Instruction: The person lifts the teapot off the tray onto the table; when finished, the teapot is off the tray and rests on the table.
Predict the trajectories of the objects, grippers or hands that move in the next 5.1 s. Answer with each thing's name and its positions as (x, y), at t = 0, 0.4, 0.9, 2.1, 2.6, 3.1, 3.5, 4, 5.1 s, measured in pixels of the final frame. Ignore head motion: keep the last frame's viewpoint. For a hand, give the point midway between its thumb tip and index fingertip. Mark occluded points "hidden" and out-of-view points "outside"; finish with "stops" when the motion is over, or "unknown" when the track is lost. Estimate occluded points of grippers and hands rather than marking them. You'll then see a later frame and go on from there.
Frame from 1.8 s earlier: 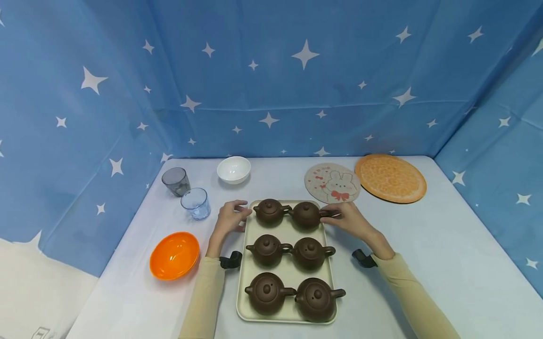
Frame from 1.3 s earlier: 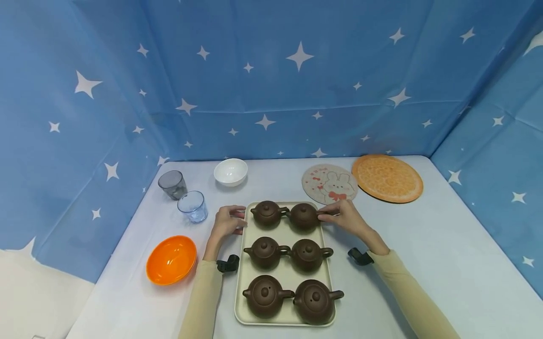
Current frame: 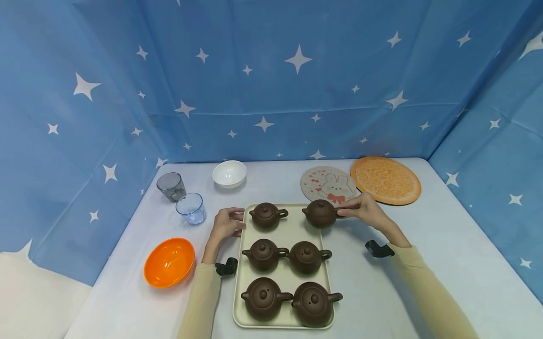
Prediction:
small brown clay teapot: (321, 214) (342, 212) (366, 213) (391, 216) stops
right hand: (343, 212) (365, 209) (390, 211) (416, 217) (415, 219) (415, 219) (413, 210) (395, 198) (325, 204)

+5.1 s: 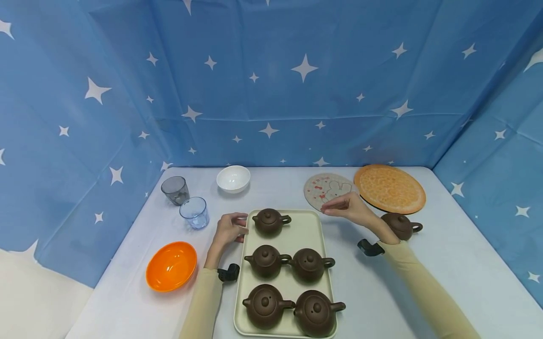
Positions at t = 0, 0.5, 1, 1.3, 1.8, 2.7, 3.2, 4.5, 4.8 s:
small brown clay teapot: (268, 221) (268, 221) (268, 221) (268, 221) (268, 221) (269, 222) (269, 222) (274, 222) (283, 221)
right hand: (329, 211) (312, 214) (299, 217) (296, 218) (292, 219) (287, 222) (286, 221) (293, 218) (301, 218)

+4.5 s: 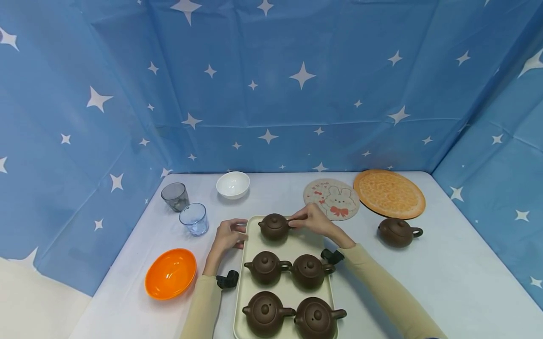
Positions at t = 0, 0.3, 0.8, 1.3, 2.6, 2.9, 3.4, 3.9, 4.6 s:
small brown clay teapot: (274, 227) (282, 226) (301, 222) (323, 220) (338, 226) stops
right hand: (292, 223) (300, 223) (321, 219) (343, 217) (357, 222) (357, 223) (358, 220) (356, 215) (344, 248)

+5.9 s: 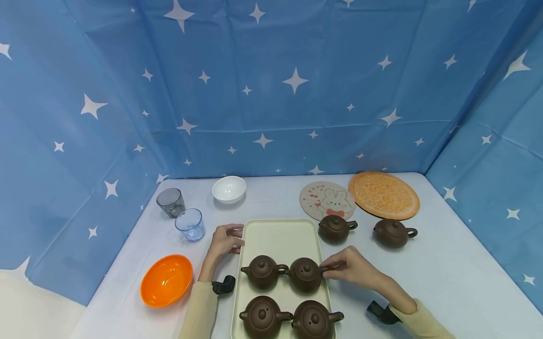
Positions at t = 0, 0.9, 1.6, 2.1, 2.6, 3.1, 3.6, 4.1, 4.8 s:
medium brown clay teapot: (305, 273) (305, 274) (305, 273) (316, 270) (332, 268) (355, 266) (374, 270) (396, 270) (413, 270)
right hand: (325, 274) (324, 274) (325, 274) (337, 268) (352, 264) (376, 263) (397, 267) (420, 268) (438, 268)

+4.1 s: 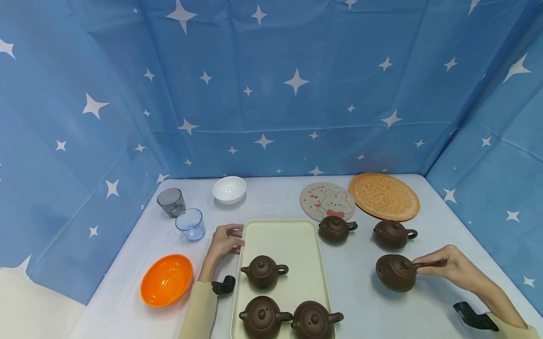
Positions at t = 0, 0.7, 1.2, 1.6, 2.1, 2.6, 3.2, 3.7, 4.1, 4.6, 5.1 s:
medium brown clay teapot: (396, 271) (413, 271) stops
right hand: (420, 269) (438, 269) (437, 269) (437, 268) (437, 268) (438, 269) (436, 259) (416, 244) (377, 241) (336, 247) (307, 255)

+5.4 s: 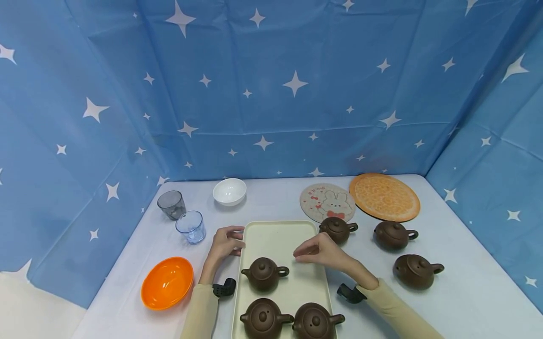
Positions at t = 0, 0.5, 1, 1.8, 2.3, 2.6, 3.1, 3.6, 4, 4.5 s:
medium brown clay teapot: (263, 273) (263, 273) (263, 273) (264, 273) (263, 273) (264, 274) (267, 273) (273, 267) (285, 262) (297, 260)
right hand: (299, 258) (291, 263) (287, 266) (282, 273) (282, 272) (283, 271) (285, 270) (292, 265) (305, 259) (317, 258)

